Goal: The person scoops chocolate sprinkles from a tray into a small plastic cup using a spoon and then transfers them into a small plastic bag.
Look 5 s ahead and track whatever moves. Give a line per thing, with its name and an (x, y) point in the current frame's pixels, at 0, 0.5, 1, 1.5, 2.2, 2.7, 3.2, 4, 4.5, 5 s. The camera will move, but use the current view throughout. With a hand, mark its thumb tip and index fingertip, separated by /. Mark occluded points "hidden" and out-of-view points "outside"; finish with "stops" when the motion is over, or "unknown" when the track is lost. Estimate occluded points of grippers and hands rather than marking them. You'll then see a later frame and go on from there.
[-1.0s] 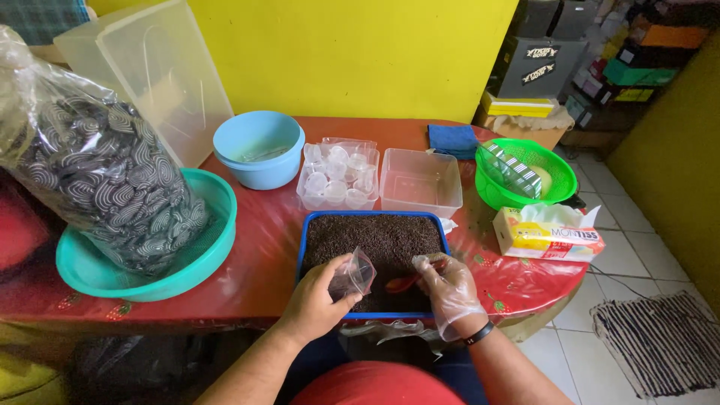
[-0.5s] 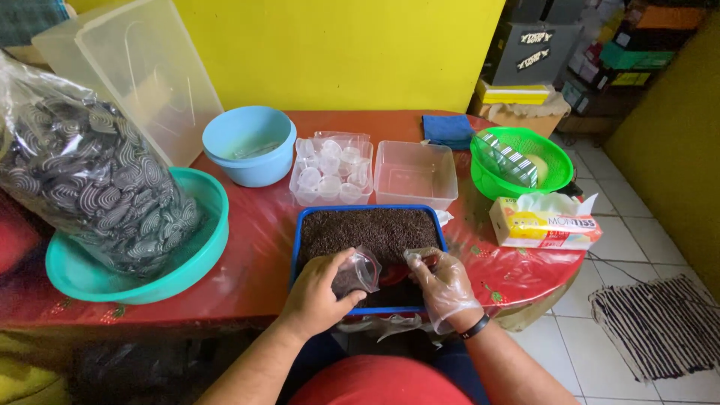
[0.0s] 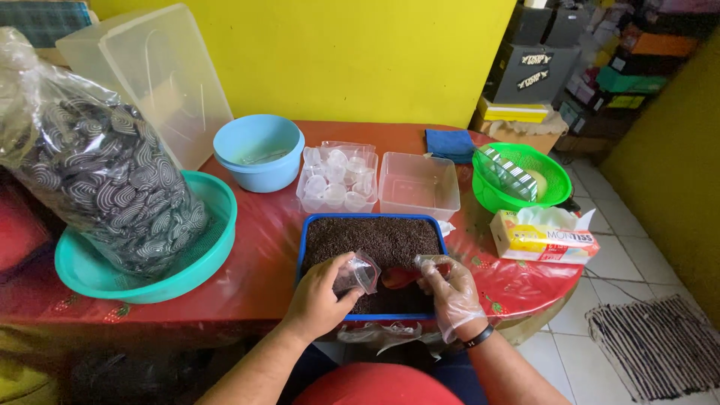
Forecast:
red plastic spoon: (409, 275) (395, 265) (404, 283) (404, 275) (401, 257) (405, 281) (401, 279) (412, 256) (406, 279) (404, 285)
right hand: (425, 263)/(420, 263) (408, 269)/(403, 261) (409, 264)/(409, 269) (410, 267)/(406, 265) (423, 256)/(416, 255) (415, 262)/(414, 270) (405, 266)/(403, 266) (433, 253)/(429, 253) (417, 260)/(415, 266) (408, 269)/(406, 268)

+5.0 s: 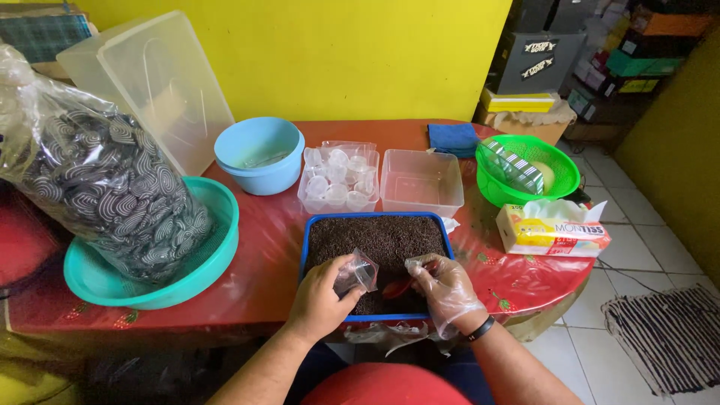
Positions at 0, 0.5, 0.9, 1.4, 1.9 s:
red plastic spoon: (407, 283) (405, 278) (405, 275) (413, 263) (411, 264)
right hand: (411, 267)/(409, 267) (413, 264)/(411, 265) (415, 263)/(410, 262) (433, 251)/(427, 247) (427, 257)/(423, 254)

